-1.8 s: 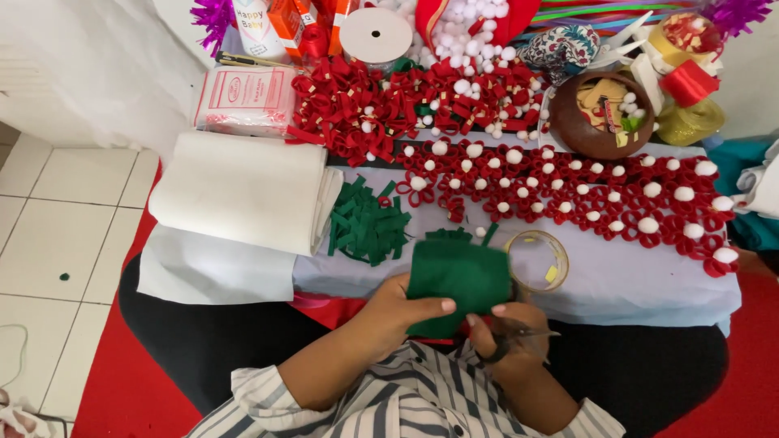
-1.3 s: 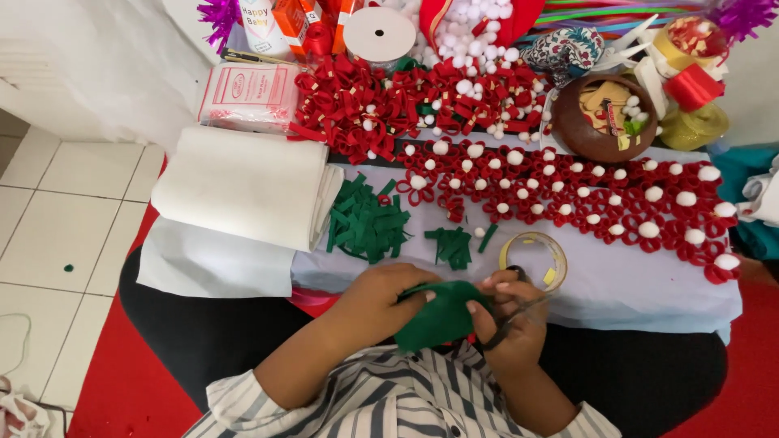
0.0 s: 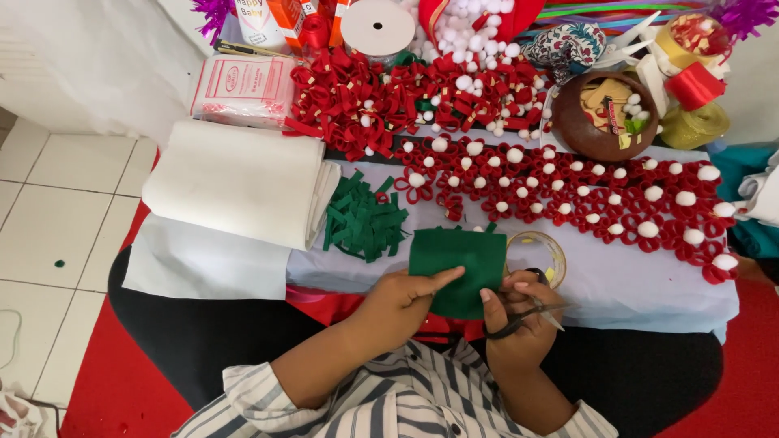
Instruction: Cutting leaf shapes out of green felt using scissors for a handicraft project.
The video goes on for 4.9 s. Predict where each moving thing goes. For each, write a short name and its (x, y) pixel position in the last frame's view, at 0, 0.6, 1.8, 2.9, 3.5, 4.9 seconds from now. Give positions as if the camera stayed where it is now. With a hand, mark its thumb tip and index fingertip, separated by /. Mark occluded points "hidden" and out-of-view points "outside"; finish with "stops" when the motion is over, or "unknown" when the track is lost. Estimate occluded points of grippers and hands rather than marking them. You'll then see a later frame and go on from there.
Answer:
black-handled scissors: (531, 310) (472, 329) (440, 318) (443, 314) (442, 310) (446, 302)
folded green felt sheet: (456, 270) (408, 229) (396, 228) (411, 231) (411, 230) (415, 222)
left hand: (424, 301)/(461, 276) (412, 267)/(411, 231) (401, 261)/(401, 226) (413, 274)/(413, 228) (413, 278)/(413, 228) (419, 261)/(407, 214)
right hand: (485, 298)/(521, 286) (427, 364)/(451, 309) (421, 346)/(422, 300) (424, 335)/(427, 300) (424, 331)/(425, 297) (426, 317)/(430, 288)

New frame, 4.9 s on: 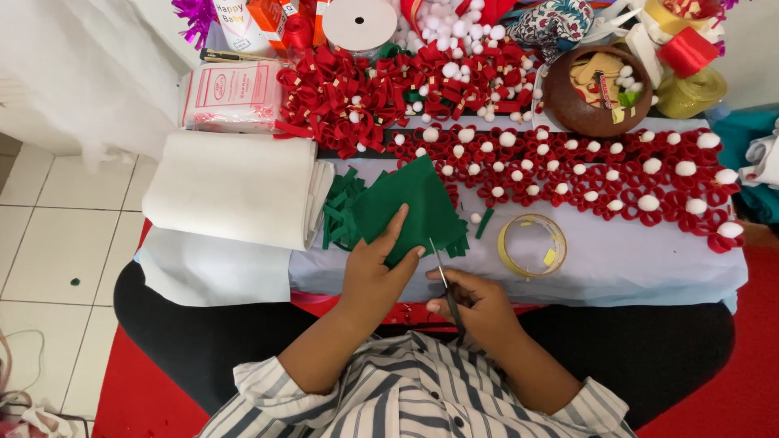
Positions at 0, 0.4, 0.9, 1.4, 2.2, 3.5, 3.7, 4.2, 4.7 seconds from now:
folded green felt sheet: (409, 212) (415, 210) (409, 211) (410, 214) (412, 215) (430, 233) (431, 234) (437, 241) (424, 248)
left hand: (416, 250)/(401, 204) (425, 249)/(410, 205) (422, 246)/(403, 203) (420, 251)/(407, 205) (420, 256)/(407, 208) (436, 281)/(430, 225) (438, 281)/(431, 224) (441, 292)/(441, 237) (416, 268)/(421, 244)
right hand: (429, 306)/(431, 276) (430, 303)/(434, 275) (431, 301)/(435, 278) (431, 304)/(435, 278) (427, 309)/(431, 278) (433, 306)/(441, 279) (433, 302)/(440, 275) (438, 297)/(446, 269) (433, 312)/(442, 276)

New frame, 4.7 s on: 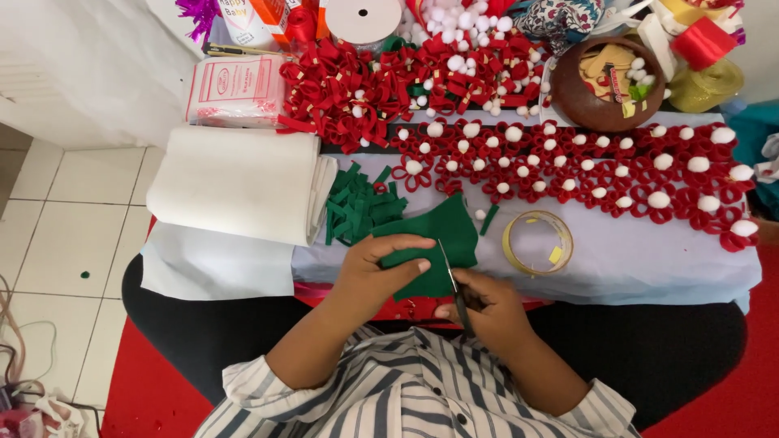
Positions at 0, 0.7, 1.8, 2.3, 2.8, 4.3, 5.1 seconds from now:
black-handled scissors: (456, 290) (458, 290) (457, 281) (452, 272) (455, 275) (464, 272) (459, 281)
folded green felt sheet: (426, 247) (428, 254) (435, 260) (437, 260) (427, 264) (425, 258) (419, 262)
left hand: (419, 267)/(423, 243) (428, 265)/(430, 222) (433, 268)/(427, 219) (434, 272)/(427, 219) (434, 272)/(428, 219) (393, 271)/(429, 240) (422, 268)/(420, 225)
right hand: (436, 311)/(445, 275) (446, 312)/(442, 282) (438, 295)/(447, 268) (434, 288)/(447, 265) (435, 291)/(445, 262) (454, 283)/(449, 267) (448, 287)/(439, 274)

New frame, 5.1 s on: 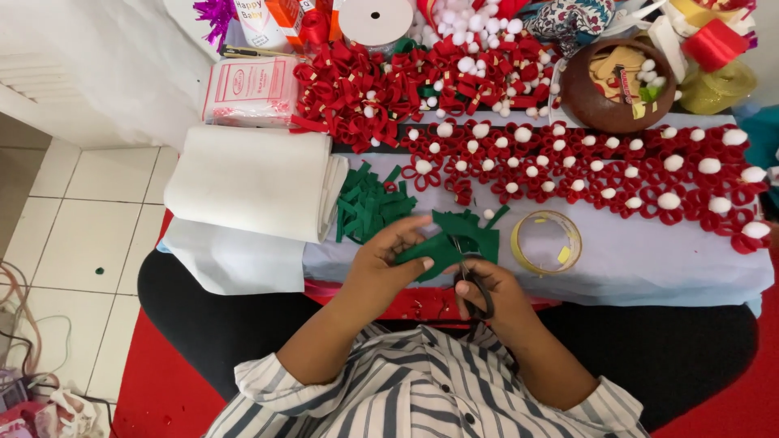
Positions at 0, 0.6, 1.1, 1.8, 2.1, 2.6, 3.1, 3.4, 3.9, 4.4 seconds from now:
black-handled scissors: (467, 277) (475, 278) (472, 279) (463, 284) (463, 290) (460, 297) (467, 295) (475, 276) (465, 292) (466, 288)
folded green felt sheet: (428, 257) (439, 283) (440, 274) (349, 211) (296, 178) stops
narrow green felt rectangle: (477, 245) (477, 245) (477, 245) (477, 245) (477, 245) (476, 226) (420, 194) (437, 228) (424, 217) (436, 220)
left hand: (431, 263)/(429, 220) (441, 268)/(445, 232) (438, 255)/(434, 226) (334, 203)/(332, 169) (308, 169)/(292, 140) (461, 242)/(477, 236) (418, 222)/(438, 202) (436, 253)/(457, 221) (435, 245)/(444, 211) (441, 246)/(447, 211)
right hand: (457, 283)/(448, 270) (458, 281)/(456, 268) (456, 282)/(451, 276) (447, 290)/(442, 278) (444, 298)/(440, 284) (444, 308)/(439, 288) (446, 316)/(447, 281) (459, 293)/(460, 266) (443, 314)/(451, 290) (443, 301)/(451, 287)

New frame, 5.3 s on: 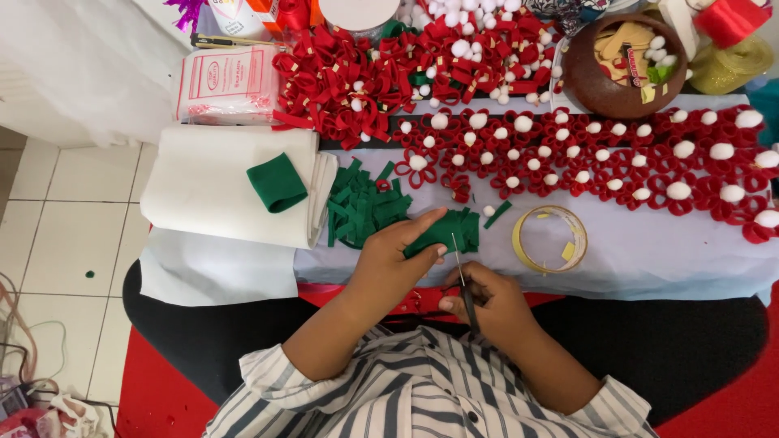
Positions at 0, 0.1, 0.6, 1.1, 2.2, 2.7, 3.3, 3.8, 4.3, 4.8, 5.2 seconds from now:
left hand: (441, 248)/(443, 209) (440, 247)/(443, 208) (446, 255)/(450, 213) (447, 260)/(451, 214) (426, 230)/(435, 210) (423, 227)/(427, 237) (424, 225)/(425, 235) (424, 225)/(428, 237) (428, 229)/(432, 244) (418, 223)/(425, 229) (417, 226)/(422, 231)
right hand: (441, 299)/(448, 285) (442, 298)/(447, 285) (445, 298)/(451, 283) (443, 289)/(456, 284) (434, 298)/(442, 285) (435, 296)/(444, 284) (432, 296)/(443, 285) (434, 295)/(443, 285) (434, 286)/(447, 284) (434, 296)/(448, 287) (423, 305)/(442, 295)

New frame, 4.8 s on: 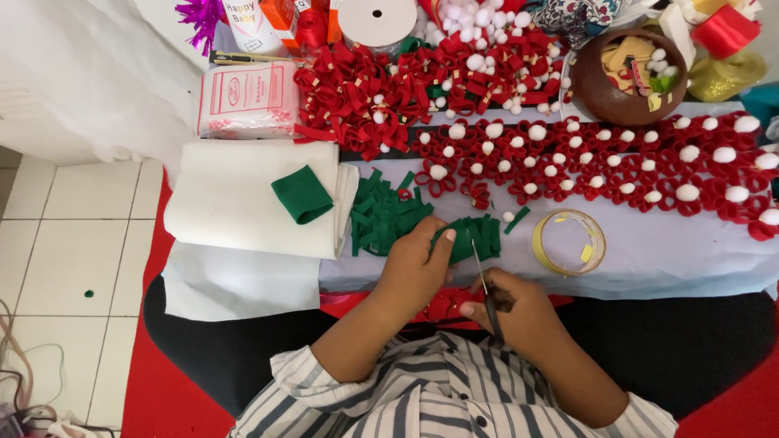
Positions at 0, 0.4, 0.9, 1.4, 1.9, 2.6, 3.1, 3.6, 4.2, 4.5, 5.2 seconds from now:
black-handled scissors: (486, 291) (478, 294) (480, 292) (478, 290) (477, 288) (480, 281) (495, 286) (495, 289) (513, 282) (539, 275) (502, 288)
narrow green felt rectangle: (454, 245) (452, 243) (457, 241) (459, 243) (457, 245) (462, 253) (455, 246) (457, 254) (470, 280) (490, 266) (447, 241)
left hand: (449, 231)/(453, 237) (447, 235)/(451, 240) (449, 235)/(458, 232) (453, 236)/(460, 235) (452, 236)/(458, 227) (460, 241)/(471, 228) (453, 246)/(461, 207) (466, 249)/(465, 241) (476, 284)/(484, 252) (457, 277)/(471, 272) (454, 251)/(455, 228)
right hand: (462, 304)/(474, 295) (452, 312)/(468, 303) (457, 310)/(473, 302) (452, 306)/(468, 297) (454, 307)/(470, 294) (459, 291)/(472, 285) (472, 296)/(479, 289) (470, 297)/(478, 291) (490, 290)/(491, 289) (513, 278)/(512, 276) (477, 295)/(484, 288)

